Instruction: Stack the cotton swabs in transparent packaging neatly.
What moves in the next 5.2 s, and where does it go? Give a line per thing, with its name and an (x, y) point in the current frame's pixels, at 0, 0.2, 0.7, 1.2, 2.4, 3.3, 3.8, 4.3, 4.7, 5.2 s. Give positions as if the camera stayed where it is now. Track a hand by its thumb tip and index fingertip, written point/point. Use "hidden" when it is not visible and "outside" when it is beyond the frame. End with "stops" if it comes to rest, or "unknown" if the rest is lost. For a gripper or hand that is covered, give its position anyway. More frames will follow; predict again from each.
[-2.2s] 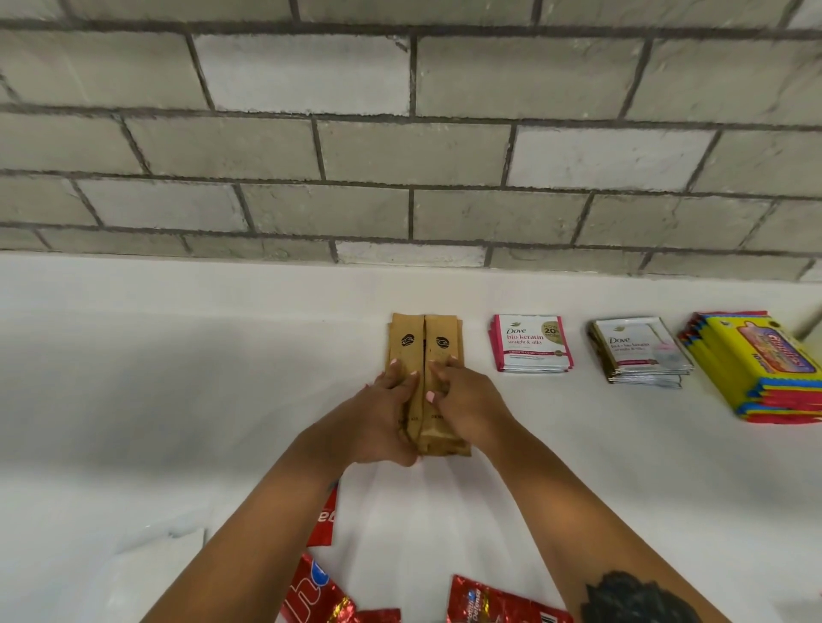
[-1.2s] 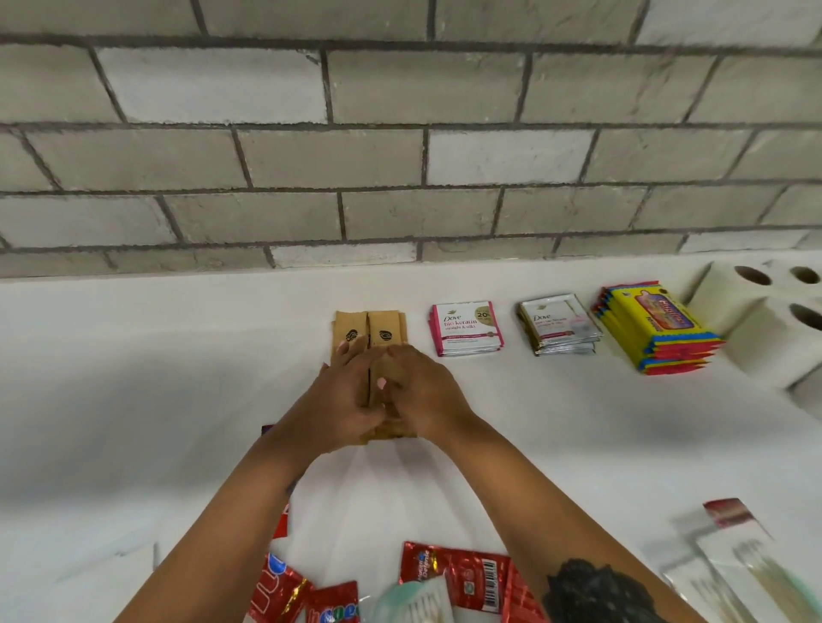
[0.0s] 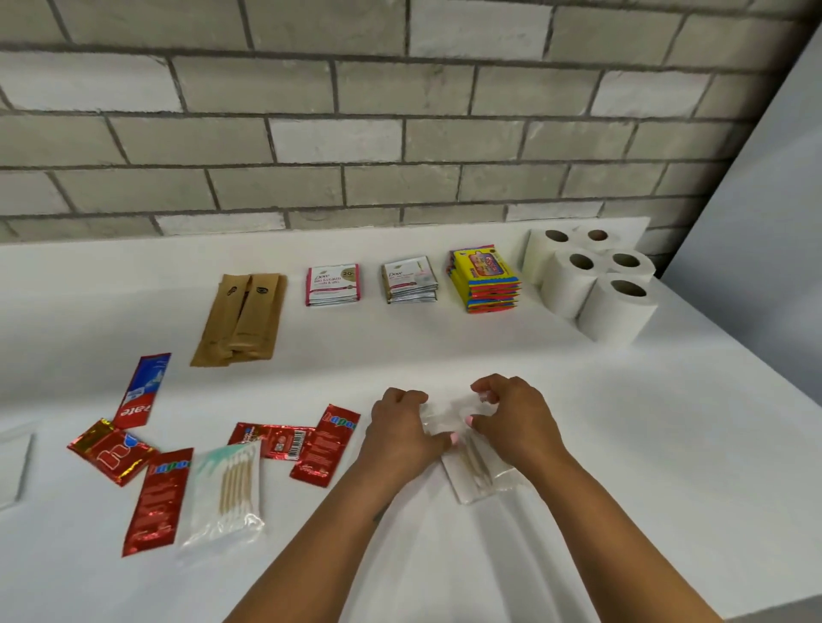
pair of clear cotton swab packets: (471, 452) (478, 451) (481, 452) (465, 438) (403, 447) (396, 467) (396, 467) (396, 467) (396, 467) hidden
clear cotton swab packet: (225, 495) (225, 495) (225, 495) (225, 495) (225, 495) (246, 487) (238, 477) (318, 446) (393, 409) (404, 449)
left hand: (455, 435)/(424, 393) (482, 458)/(435, 405) (478, 468)/(432, 419) (451, 456)/(421, 413) (413, 445)/(365, 399) (218, 466)/(215, 425) (230, 491)/(187, 418) (316, 431)/(313, 407) (366, 412)/(368, 416) (389, 456)/(366, 451)
right hand: (466, 415)/(471, 386) (483, 427)/(488, 395) (479, 455)/(522, 417) (477, 442)/(506, 419) (414, 437)/(428, 396) (296, 461)/(296, 443) (255, 492)/(250, 491) (321, 412)/(323, 394) (394, 414)/(405, 390) (407, 417)/(431, 386)

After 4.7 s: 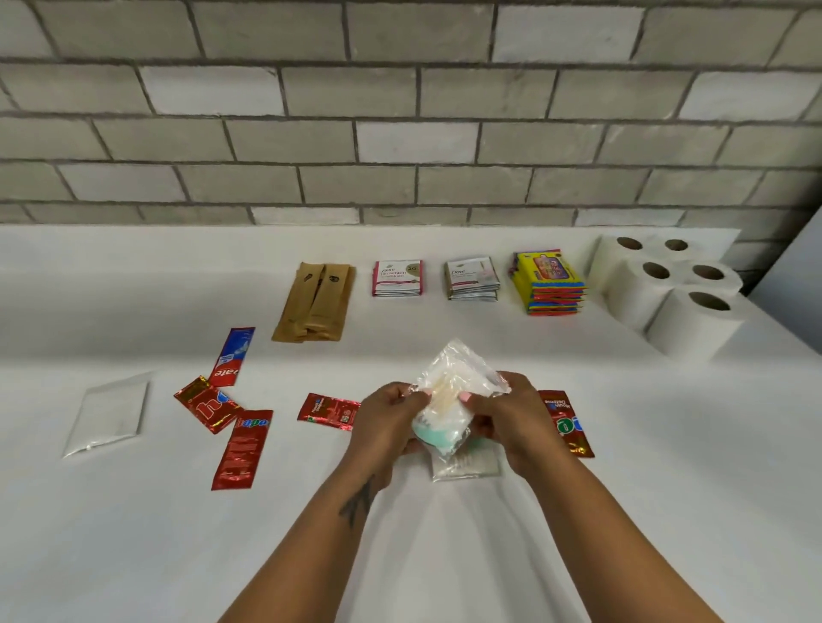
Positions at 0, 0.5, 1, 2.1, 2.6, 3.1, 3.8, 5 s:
clear cotton swab packet: (452, 396) (458, 436) (456, 435) (456, 435) (456, 435) (456, 435) (456, 435) hidden
clear cotton swab packet: (108, 414) (108, 414) (108, 414) (136, 391) (117, 382) (176, 369) (442, 387) (461, 388)
left hand: (428, 393)/(429, 397) (445, 439)/(424, 431) (382, 394)/(361, 374) (122, 415)/(115, 389) (109, 398)/(106, 377) (164, 371)/(175, 364) (443, 392)/(416, 376) (461, 399)/(445, 362)
right hand: (454, 399)/(464, 378) (464, 405)/(488, 380) (427, 367)/(439, 345) (153, 399)/(163, 382) (138, 400)/(152, 391) (186, 383)/(211, 357) (439, 389)/(466, 372) (453, 403)/(473, 362)

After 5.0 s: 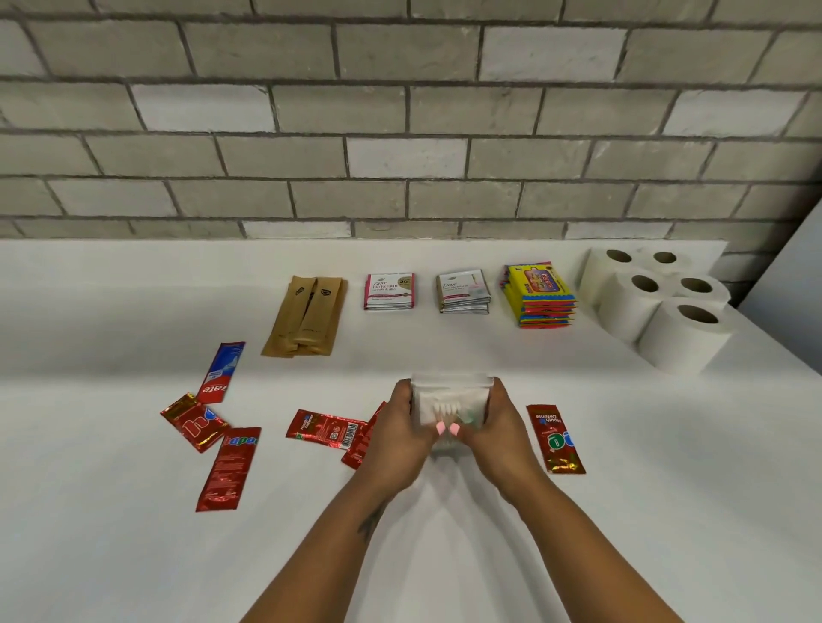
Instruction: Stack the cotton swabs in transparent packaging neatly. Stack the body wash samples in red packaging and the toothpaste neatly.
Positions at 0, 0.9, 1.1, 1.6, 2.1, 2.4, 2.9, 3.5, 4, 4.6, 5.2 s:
clear cotton swab packet: (451, 405) (273, 370) (220, 349) (213, 317) (230, 305) (232, 300) stops
red body wash sachet: (195, 421) (195, 421) (195, 421) (195, 421) (195, 421) (195, 421) (195, 421) (195, 421) (195, 421) (179, 451) (173, 453)
left hand: (451, 416)/(434, 378) (270, 377)/(260, 359) (215, 352)/(194, 334) (200, 307)/(206, 303) (229, 321)/(231, 294) (227, 312)/(227, 285) (228, 314)/(223, 281) (216, 315)/(198, 277) (211, 400)/(177, 383) (199, 453)/(192, 413) (206, 436)/(220, 404)
right hand: (443, 419)/(462, 378) (284, 377)/(306, 350) (231, 355)/(261, 330) (224, 309)/(229, 301) (247, 302)/(251, 292) (245, 297)/(251, 289) (223, 317)/(242, 280) (219, 304)/(234, 273) (223, 408)/(233, 379) (231, 481)/(250, 430) (215, 443)/(221, 412)

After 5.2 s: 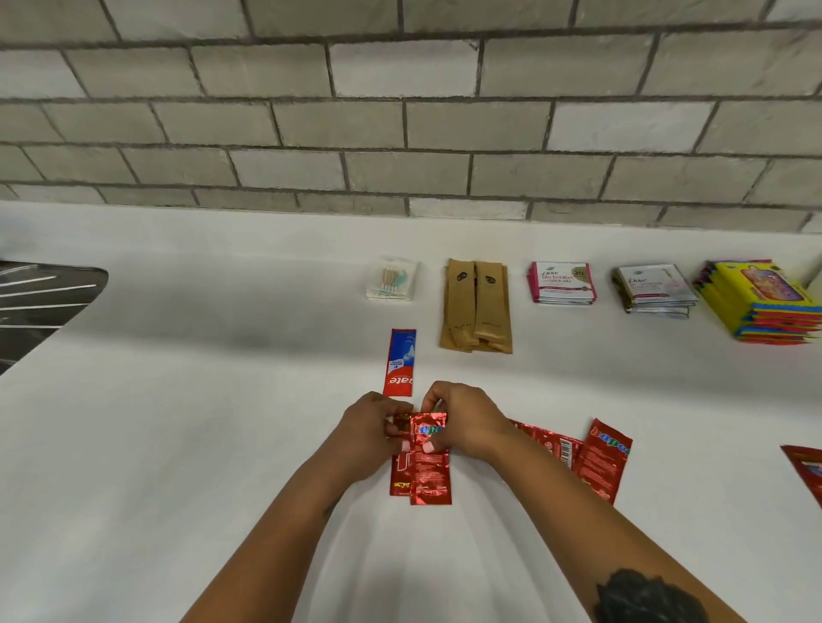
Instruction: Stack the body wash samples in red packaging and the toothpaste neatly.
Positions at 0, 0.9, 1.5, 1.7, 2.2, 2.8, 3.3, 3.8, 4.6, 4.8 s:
red body wash sachet: (430, 459) (421, 400) (439, 425) (424, 455) (430, 455) (437, 461) (444, 468) stops
red body wash sachet: (550, 444) (550, 444) (550, 444) (550, 444) (550, 444) (496, 443) (503, 440) (490, 439) (466, 443) (445, 442)
left hand: (408, 434)/(412, 399) (407, 391)/(396, 381) (422, 431)/(412, 433) (400, 444)/(388, 422) (438, 424)/(418, 386) (488, 446)/(486, 403) (474, 436)/(489, 406) (473, 442)/(492, 409) (460, 388)/(448, 376) (434, 390)/(431, 381)
right hand: (421, 443)/(420, 409) (449, 422)/(452, 423) (445, 388)/(449, 380) (423, 415)/(426, 403) (462, 412)/(460, 395) (494, 444)/(508, 429) (514, 443)/(499, 424) (520, 484)/(512, 464) (473, 437)/(484, 407) (457, 426)/(450, 403)

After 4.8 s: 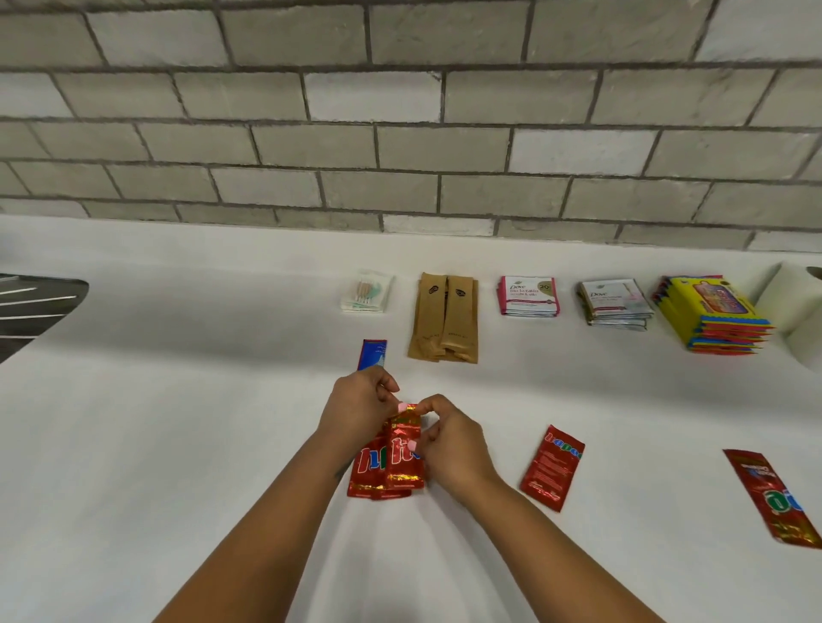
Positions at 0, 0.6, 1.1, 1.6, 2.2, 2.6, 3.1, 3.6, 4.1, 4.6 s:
red body wash sachet: (552, 468) (552, 468) (580, 456) (523, 434) (413, 455) (425, 458) stops
red body wash sachet: (773, 497) (773, 497) (773, 497) (773, 497) (773, 497) (773, 497) (757, 478) (780, 511) (772, 508) (554, 441)
left hand: (398, 397)/(394, 389) (471, 403)/(466, 384) (558, 461)/(554, 442) (511, 418)/(513, 419) (384, 427)/(381, 401) (426, 408)/(430, 382) (685, 450)/(695, 428) (761, 499)/(801, 488) (767, 503)/(780, 476) (561, 419)/(559, 419)
right hand: (417, 432)/(412, 409) (494, 424)/(476, 415) (606, 451)/(595, 436) (533, 436)/(543, 425) (419, 441)/(433, 419) (437, 437)/(456, 411) (746, 491)/(759, 477) (784, 508)/outside (788, 517)/outside (573, 436)/(570, 436)

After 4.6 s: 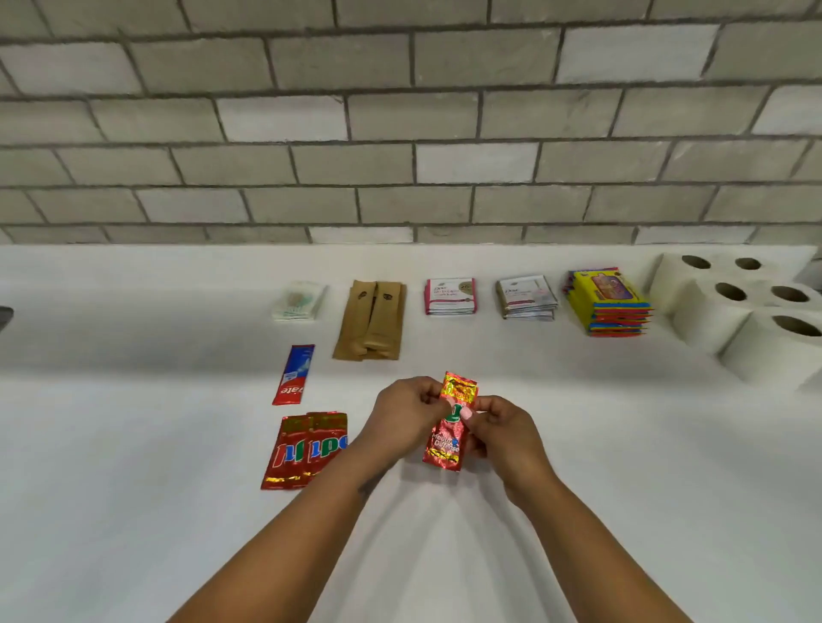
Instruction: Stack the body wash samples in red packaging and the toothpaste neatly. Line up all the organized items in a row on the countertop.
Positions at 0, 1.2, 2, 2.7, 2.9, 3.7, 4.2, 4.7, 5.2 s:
blue and red toothpaste sachet: (294, 374) (282, 378) (256, 419) (194, 359) (187, 336) (210, 287) (204, 281) (192, 286) (192, 286)
red body wash sachet: (451, 420) (339, 447) (289, 450) (232, 393) (224, 368) (236, 305) (230, 299) (242, 305) (242, 305)
left hand: (449, 398)/(451, 399) (287, 380)/(297, 360) (280, 452)/(276, 414) (209, 388)/(219, 364) (195, 359)/(214, 343) (222, 304)/(227, 293) (213, 296)/(226, 281) (206, 273)/(221, 269) (305, 274)/(315, 252)
right hand: (464, 414)/(461, 414) (317, 426)/(325, 394) (284, 451)/(290, 406) (223, 407)/(239, 408) (213, 384)/(231, 390) (225, 307)/(237, 289) (218, 293)/(236, 284) (216, 281)/(220, 272) (315, 277)/(327, 259)

